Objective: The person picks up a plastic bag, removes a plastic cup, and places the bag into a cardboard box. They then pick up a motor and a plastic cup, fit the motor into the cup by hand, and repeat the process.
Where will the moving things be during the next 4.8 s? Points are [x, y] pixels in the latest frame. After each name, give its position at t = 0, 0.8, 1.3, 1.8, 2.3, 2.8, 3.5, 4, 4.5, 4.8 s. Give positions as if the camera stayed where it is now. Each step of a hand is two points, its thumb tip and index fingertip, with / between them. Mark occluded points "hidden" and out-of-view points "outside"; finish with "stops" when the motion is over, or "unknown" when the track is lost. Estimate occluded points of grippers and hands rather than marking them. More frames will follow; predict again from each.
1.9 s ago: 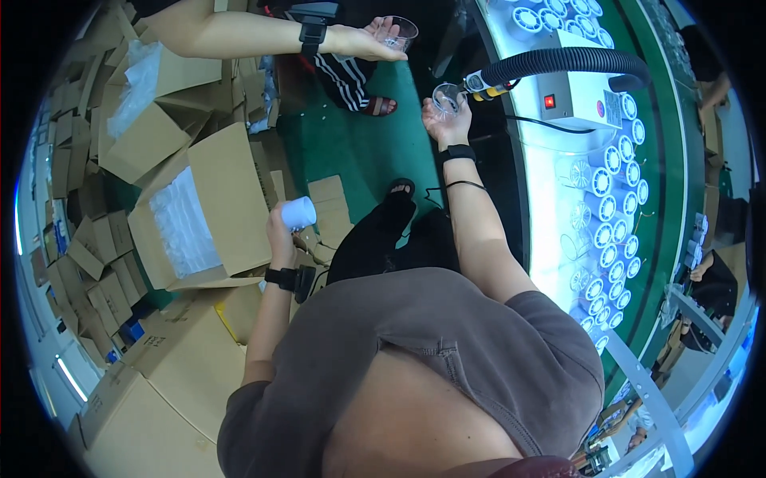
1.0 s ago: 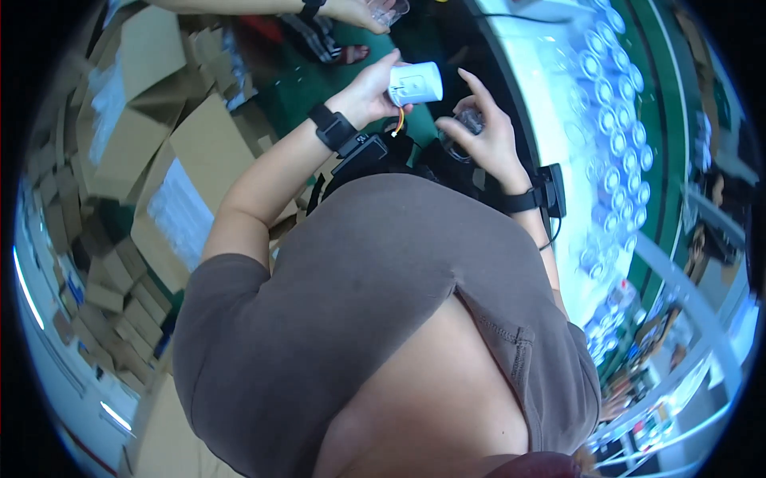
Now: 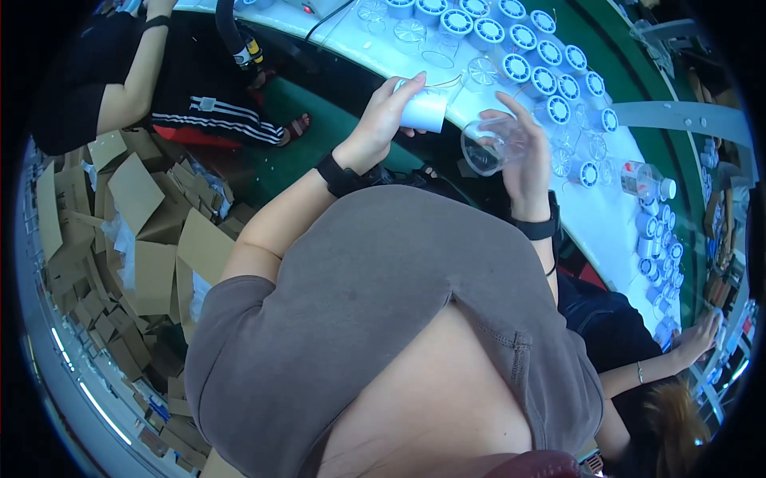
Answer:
white cylindrical motor with wires: [423, 109] [386, 104] [374, 104] [379, 103] [407, 115] [518, 139] [518, 132] stops
clear plastic cup: [493, 143] [418, 107] [380, 105] [382, 103] [410, 116] [519, 136] [521, 130] stops
white cylindrical motor with wires: [515, 68] [515, 68] [515, 68] [515, 68] [515, 68] [515, 68] [444, 38] [282, 100] [279, 81] [272, 95]
clear plastic cup: [481, 73] [481, 73] [481, 73] [481, 73] [481, 73] [481, 73] [481, 73] [495, 95] [495, 114] [477, 106]
left hand: [424, 78]/[424, 88] [390, 91]/[389, 84] [343, 87]/[391, 70] [324, 90]/[400, 63] [378, 97]/[424, 86] [501, 85]/[501, 54] [425, 20]/[444, 28] [265, 105]/[281, 96] [263, 83]/[272, 83] [278, 92]/[258, 81]
right hand: [499, 123]/[486, 100] [443, 94]/[435, 72] [395, 137]/[414, 79] [398, 136]/[417, 74] [411, 142]/[430, 96] [508, 135]/[530, 121] [533, 119]/[548, 102] [480, 76]/[504, 65] [450, 93]/[459, 92] [426, 81]/[434, 82]

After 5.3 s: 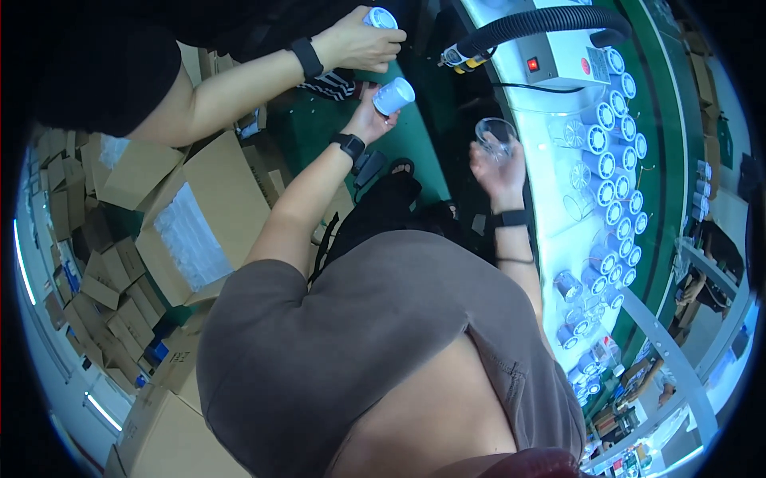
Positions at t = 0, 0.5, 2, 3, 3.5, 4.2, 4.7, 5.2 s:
white cylindrical motor with wires: [393, 97] [346, 170] [560, 242] [560, 261] [568, 270] [567, 269] [563, 272] [563, 282]
clear plastic cup: [496, 139] [450, 82] [538, 311] [592, 305] [588, 298] [584, 291] [581, 297] [572, 299]
left hand: [381, 86]/[396, 92] [331, 152]/[347, 157] [569, 249]/[565, 219] [579, 250]/[564, 246] [579, 269]/[576, 248] [578, 261]/[576, 246] [580, 260]/[574, 257] [574, 278]/[571, 261]
right hand: [511, 135]/[485, 131] [458, 71]/[436, 68] [560, 293]/[534, 280] [602, 306]/[604, 283] [597, 304]/[595, 270] [584, 309]/[599, 266] [570, 315]/[598, 282] [565, 318]/[590, 281]

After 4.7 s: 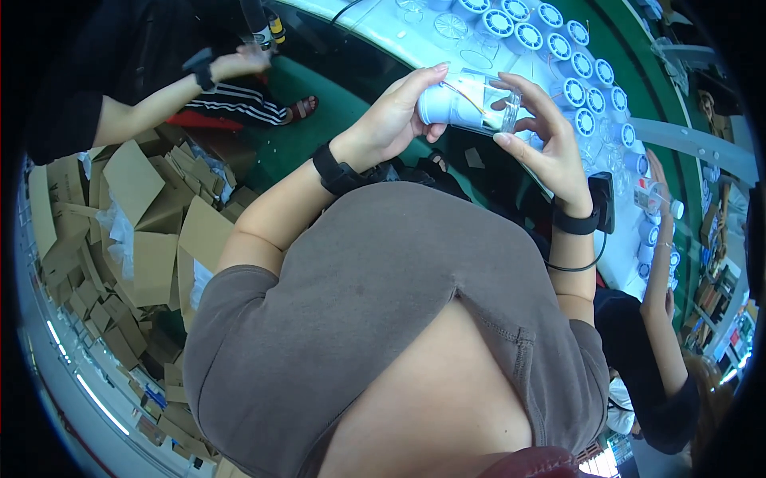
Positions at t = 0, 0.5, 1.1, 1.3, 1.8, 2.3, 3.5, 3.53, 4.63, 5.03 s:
white cylindrical motor with wires: [452, 100] [457, 109] [446, 101] [452, 102] [457, 109] [472, 108] [467, 107] [467, 107] [475, 113] [462, 105]
clear plastic cup: [485, 104] [472, 112] [467, 105] [469, 105] [473, 112] [492, 113] [480, 110] [479, 110] [494, 118] [483, 109]
left hand: [440, 69]/[458, 80] [447, 89]/[454, 84] [465, 109]/[444, 75] [472, 109]/[445, 76] [445, 79]/[460, 86] [469, 90]/[468, 84] [458, 92]/[462, 75] [459, 93]/[460, 75] [468, 93]/[469, 80] [477, 110]/[461, 80]
right hand: [501, 136]/[504, 78] [491, 142]/[490, 84] [502, 119]/[499, 109] [492, 117]/[492, 107] [492, 137]/[493, 84] [511, 133]/[517, 100] [502, 132]/[514, 84] [505, 130]/[519, 87] [511, 141]/[518, 102] [511, 120]/[518, 115]

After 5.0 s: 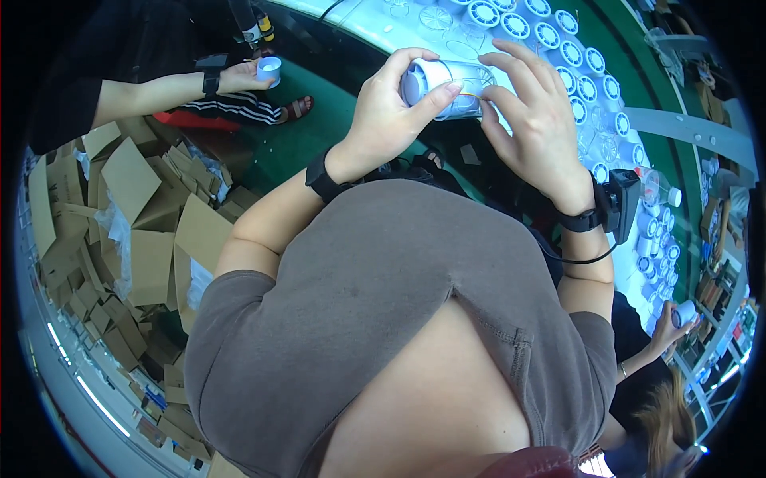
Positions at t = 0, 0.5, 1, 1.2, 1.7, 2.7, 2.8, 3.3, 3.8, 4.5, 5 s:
white cylindrical motor with wires: [439, 88] [445, 90] [462, 102] [461, 105] [456, 112] [463, 113] [466, 113] [589, 98] [512, 104] stops
clear plastic cup: [461, 91] [465, 91] [471, 105] [466, 107] [461, 114] [468, 116] [471, 116] [594, 103] [513, 101] stops
white cylindrical motor with wires: [565, 81] [565, 81] [565, 81] [565, 81] [565, 81] [565, 81] [565, 81] [565, 81] [565, 81] [558, 83] [555, 56]
left hand: [453, 92]/[439, 64] [431, 68]/[438, 61] [417, 69]/[459, 62] [412, 76]/[457, 61] [399, 86]/[458, 58] [395, 133]/[465, 47] [403, 139]/[468, 44] [440, 66]/[444, 62] [488, 95]/[478, 92] [555, 98]/[560, 72] [558, 72]/[546, 45]
right hand: [491, 101]/[497, 95] [500, 120]/[499, 89] [476, 148]/[489, 72] [470, 150]/[485, 74] [458, 155]/[475, 82] [466, 158]/[494, 88] [469, 159]/[497, 91] [574, 114]/[597, 92] [517, 111]/[519, 81] [622, 151]/[630, 142] [631, 143]/[636, 134]

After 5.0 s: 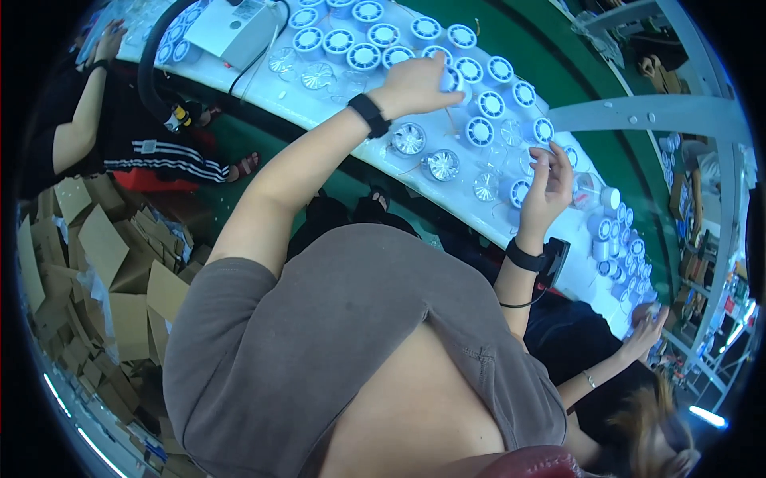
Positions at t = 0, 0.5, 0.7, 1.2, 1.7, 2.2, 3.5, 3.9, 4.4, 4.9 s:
white cylindrical motor with wires: [446, 81] [214, 148] [214, 143] [207, 137] [207, 145] [219, 175] [216, 257] [215, 261] [190, 208] [190, 180]
clear plastic cup: [353, 90] [353, 90] [353, 90] [353, 90] [353, 90] [365, 113] [230, 117] [214, 124] [214, 166] [208, 187]
left hand: [453, 98]/[439, 70] [203, 153]/[222, 140] [207, 151]/[221, 141] [204, 131]/[192, 127] [214, 137]/[196, 129] [211, 176]/[224, 167] [199, 257]/[213, 250] [198, 265]/[212, 257] [178, 208]/[189, 198] [190, 164]/[202, 159]
right hand: [542, 157]/[548, 144] [438, 92]/[441, 74] [376, 86]/[379, 63] [310, 103]/[319, 79] [361, 86]/[377, 69] [366, 90]/[393, 84] [229, 97]/[220, 115] [216, 112]/[203, 133] [202, 165]/[203, 158] [191, 180]/[193, 170]

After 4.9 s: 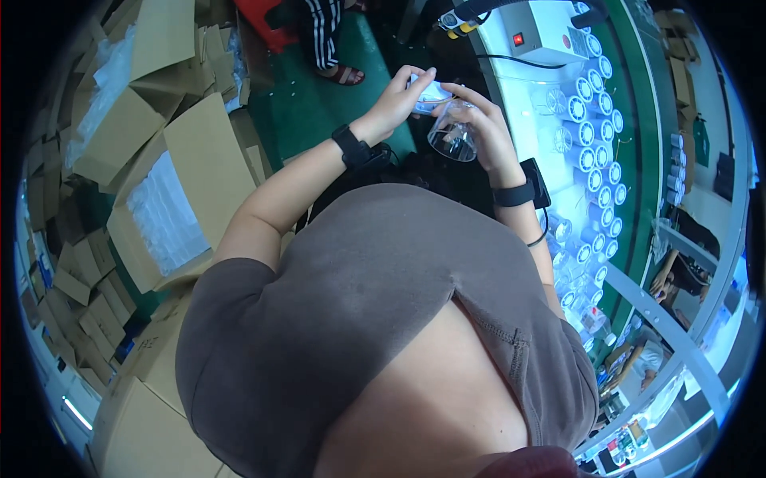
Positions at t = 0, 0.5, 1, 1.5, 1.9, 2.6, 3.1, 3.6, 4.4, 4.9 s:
white cylindrical motor with wires: [429, 96] [415, 83] [424, 88] [441, 92] [448, 91] [455, 91] [458, 93] [460, 101] [473, 126] [497, 154]
clear plastic cup: [455, 131] [496, 95] [472, 87] [453, 95] [480, 98] [464, 93] [465, 95] [466, 102] [479, 129] [502, 158]
left hand: [431, 76]/[427, 78] [430, 86]/[414, 66] [431, 83]/[428, 66] [427, 74]/[439, 60] [441, 71]/[450, 59] [416, 54]/[453, 59] [421, 54]/[456, 65] [425, 62]/[458, 68] [450, 80]/[487, 82] [490, 108]/[521, 114]
right hand: [456, 110]/[440, 91] [526, 91]/[505, 67] [476, 86]/[477, 56] [479, 110]/[479, 66] [508, 113]/[505, 72] [481, 118]/[495, 70] [484, 120]/[496, 73] [476, 130]/[493, 83] [483, 161]/[509, 117] [492, 188]/[527, 153]

